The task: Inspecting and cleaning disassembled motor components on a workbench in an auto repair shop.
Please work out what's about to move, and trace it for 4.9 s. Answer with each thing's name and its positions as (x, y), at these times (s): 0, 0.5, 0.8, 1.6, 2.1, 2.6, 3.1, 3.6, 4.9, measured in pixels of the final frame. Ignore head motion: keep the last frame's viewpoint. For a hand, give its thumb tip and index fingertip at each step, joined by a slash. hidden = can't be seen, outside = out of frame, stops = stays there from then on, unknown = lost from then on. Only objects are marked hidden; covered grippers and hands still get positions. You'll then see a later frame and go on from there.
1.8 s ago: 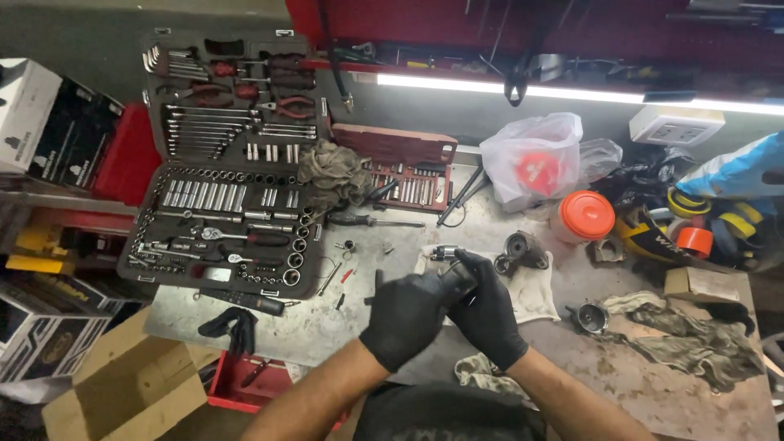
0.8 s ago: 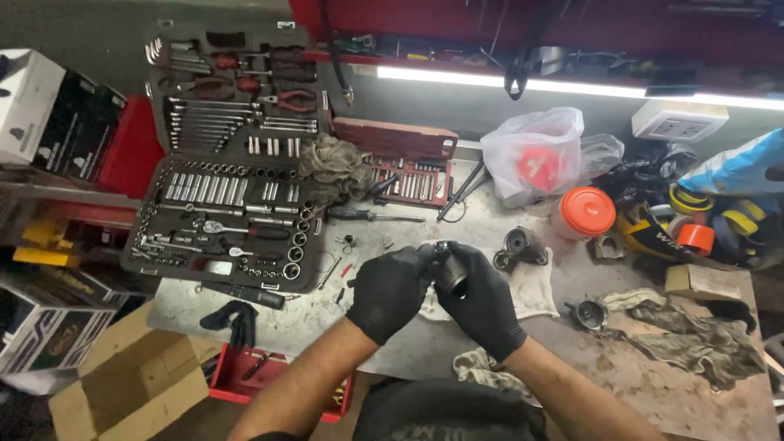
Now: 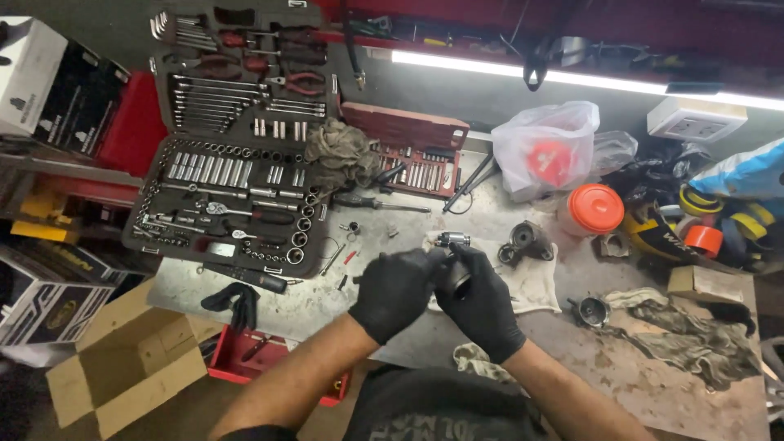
cylindrical metal motor housing: (456, 277) (438, 296) (456, 310) (564, 344) (551, 346) (561, 387) (559, 367) (556, 369) (611, 403)
flat dark scraping tool: (358, 281) (340, 334) (369, 363) hidden hidden hidden (444, 372) (445, 373) hidden
left hand: (444, 284)/(441, 281) (417, 302)/(410, 302) (449, 328)/(442, 326) (549, 373)/(515, 347) (562, 364)/(523, 320) (550, 359)/(539, 341) (549, 359)/(536, 366) (527, 351)/(516, 336) (617, 430)/(588, 369)
right hand: (439, 285)/(454, 243) (422, 304)/(428, 257) (444, 331)/(440, 272) (574, 377)/(541, 304) (565, 304)/(544, 300) outside/(555, 394) (539, 400)/(537, 364) (539, 396)/(535, 367) (594, 431)/(600, 374)

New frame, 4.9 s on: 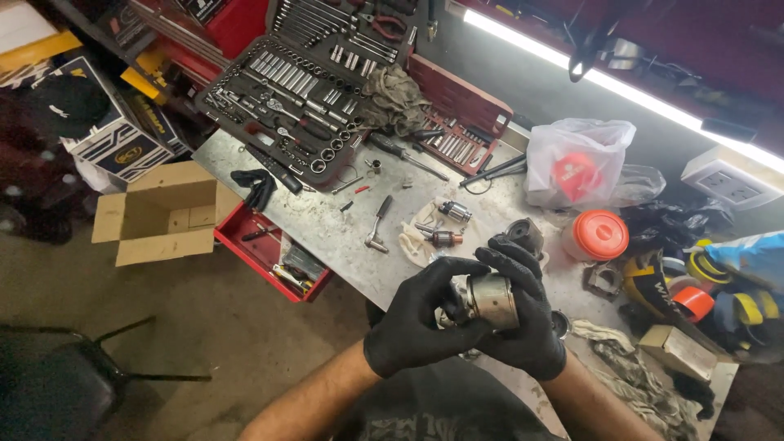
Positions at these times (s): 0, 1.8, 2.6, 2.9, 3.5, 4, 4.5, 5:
cylindrical metal motor housing: (489, 301) (489, 263) (487, 270) (484, 288) (471, 329) (465, 306) (483, 300) (485, 296)
thin black O-ring: hidden hidden hidden (482, 285) (467, 319) (428, 280) (384, 257) (389, 261)
left hand: (483, 324)/(483, 269) (468, 285)/(459, 258) (456, 266)/(456, 240) (462, 275)/(441, 285) (450, 321)/(454, 314) (431, 295)/(432, 290) (380, 267)/(375, 270) (381, 263)/(373, 274)
right hand: (467, 322)/(490, 273) (470, 277)/(470, 264) (504, 246)/(470, 269) (467, 293)/(467, 287) (481, 302)/(459, 319) (482, 284)/(457, 290) (499, 280)/(473, 281) (480, 306)/(467, 286)

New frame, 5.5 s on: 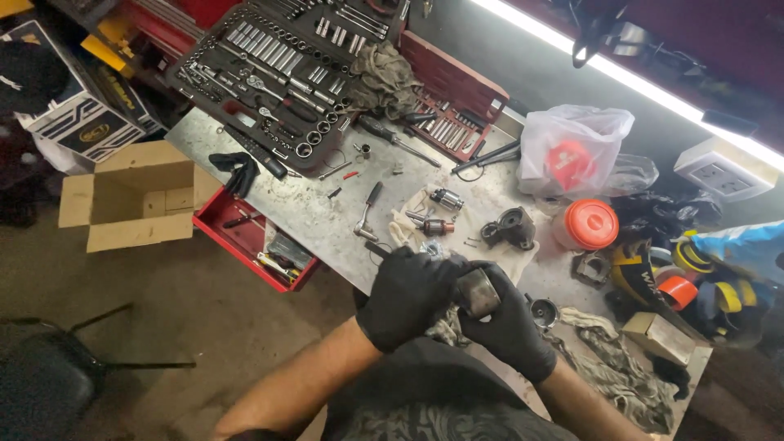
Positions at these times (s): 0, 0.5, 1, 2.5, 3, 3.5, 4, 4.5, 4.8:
cylindrical metal motor housing: (475, 293) (467, 297) (459, 289) (458, 239) (454, 235) (460, 247) (455, 256) (454, 271) (449, 265)
flat dark scraping tool: (379, 250) (382, 246) (378, 240) (400, 180) (399, 177) (401, 185) (396, 194) (393, 212) (375, 206)
left hand: (453, 278)/(462, 262) (455, 274)/(462, 267) (449, 274)/(450, 266) (453, 221)/(459, 206) (465, 223)/(464, 209) (465, 225)/(469, 215) (462, 230)/(463, 213) (446, 250)/(452, 234) (443, 249)/(447, 232)
right hand: (463, 311)/(465, 269) (458, 317)/(459, 281) (447, 313)/(450, 276) (431, 259)/(444, 216) (438, 260)/(447, 227) (437, 273)/(450, 237) (437, 272)/(449, 238) (426, 284)/(441, 251) (429, 287)/(439, 250)

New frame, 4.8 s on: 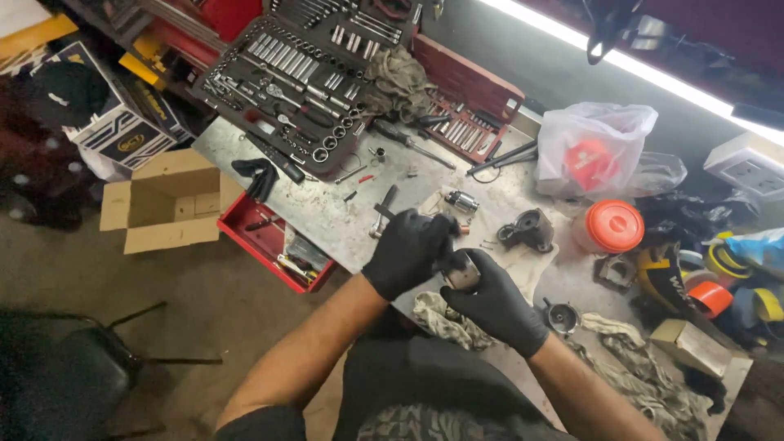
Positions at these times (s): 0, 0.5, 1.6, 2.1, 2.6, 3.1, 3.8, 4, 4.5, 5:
cylindrical metal motor housing: (461, 271) (461, 280) (474, 283) (477, 284) (499, 288) (503, 283) (446, 264) (446, 269) (438, 247) (438, 239)
flat dark scraping tool: (386, 212) (391, 221) hidden hidden hidden (464, 276) (390, 186) (397, 184) (396, 170) (387, 168)
left hand: (454, 255)/(457, 238) (453, 258)/(456, 240) (476, 307)/(477, 256) (479, 310)/(472, 260) (465, 281)/(476, 271) (447, 281)/(448, 279) (445, 239)/(444, 224) (441, 238)/(445, 219) (442, 230)/(436, 213) (433, 219)/(427, 206)
right hand: (440, 293)/(450, 256) (439, 296)/(449, 261) (492, 261)/(472, 255) (498, 269)/(474, 249) (480, 289)/(492, 262) (483, 282)/(496, 257) (412, 258)/(431, 240) (413, 261)/(430, 249) (414, 252)/(431, 243) (411, 251)/(429, 236)

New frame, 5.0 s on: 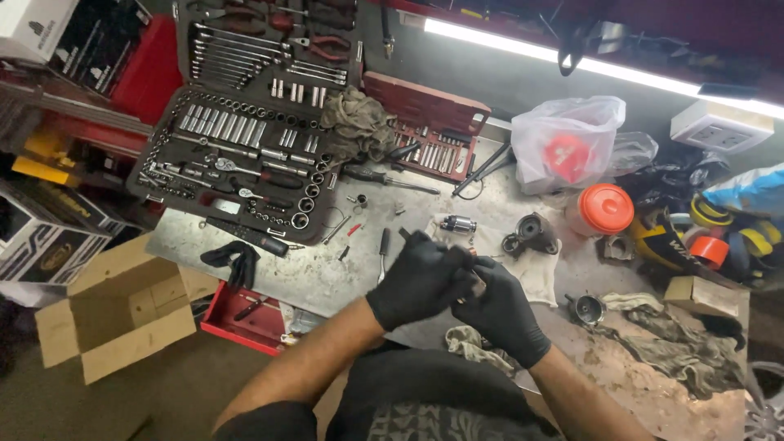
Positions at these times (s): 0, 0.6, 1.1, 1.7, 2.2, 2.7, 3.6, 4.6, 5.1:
flat dark scraping tool: (405, 235) (392, 226) (388, 233) (387, 230) (395, 218) (393, 218) hidden (416, 237) (413, 223)
left hand: (472, 275)/(463, 264) (467, 261)/(455, 254) (461, 263)/(453, 253) (466, 269)/(458, 260) (481, 263)/(471, 248) (477, 260)/(471, 236) (486, 307)/(480, 270) (477, 289)/(470, 279) (475, 276)/(470, 271)
right hand: (447, 306)/(459, 284) (450, 300)/(461, 279) (453, 292)/(459, 277) (453, 301)/(461, 274) (454, 297)/(470, 282) (458, 296)/(468, 276) (457, 317)/(487, 289) (459, 308)/(473, 275) (461, 295)/(471, 272)

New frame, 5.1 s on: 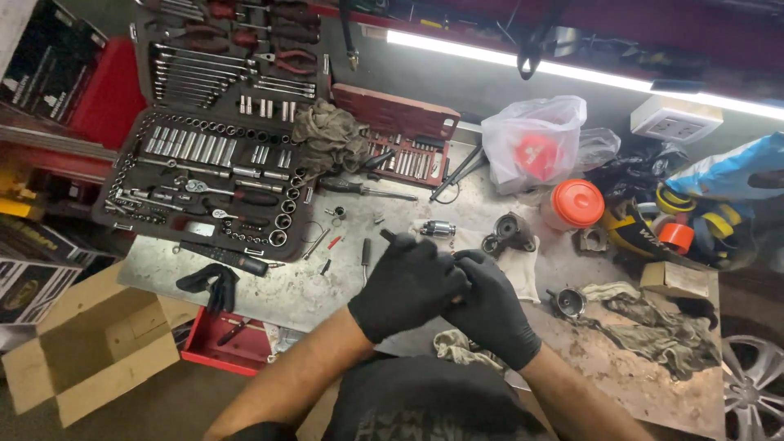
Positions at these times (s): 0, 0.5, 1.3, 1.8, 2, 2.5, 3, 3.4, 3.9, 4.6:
cylindrical metal motor housing: (458, 294) (456, 278) (461, 277) (459, 279) (457, 280) (462, 280) (452, 289) (444, 283) (454, 286) (455, 285)
flat dark scraping tool: (388, 235) (376, 228) (365, 239) (363, 227) (362, 226) (350, 227) hidden hidden hidden hidden
left hand: (454, 283)/(448, 278) (449, 276)/(447, 271) (448, 268)/(432, 276) (447, 262)/(434, 266) (446, 262)/(432, 267) (425, 244)/(411, 251) (411, 288)/(410, 287) (454, 300)/(442, 272) (465, 304)/(453, 268) (462, 313)/(443, 264)
right hand: (443, 302)/(450, 278) (439, 299)/(451, 274) (442, 290)/(449, 269) (440, 296)/(449, 263) (440, 301)/(444, 263) (442, 289)/(446, 257) (440, 282)/(439, 261) (444, 302)/(453, 272) (478, 275)/(448, 262) (456, 299)/(448, 285)

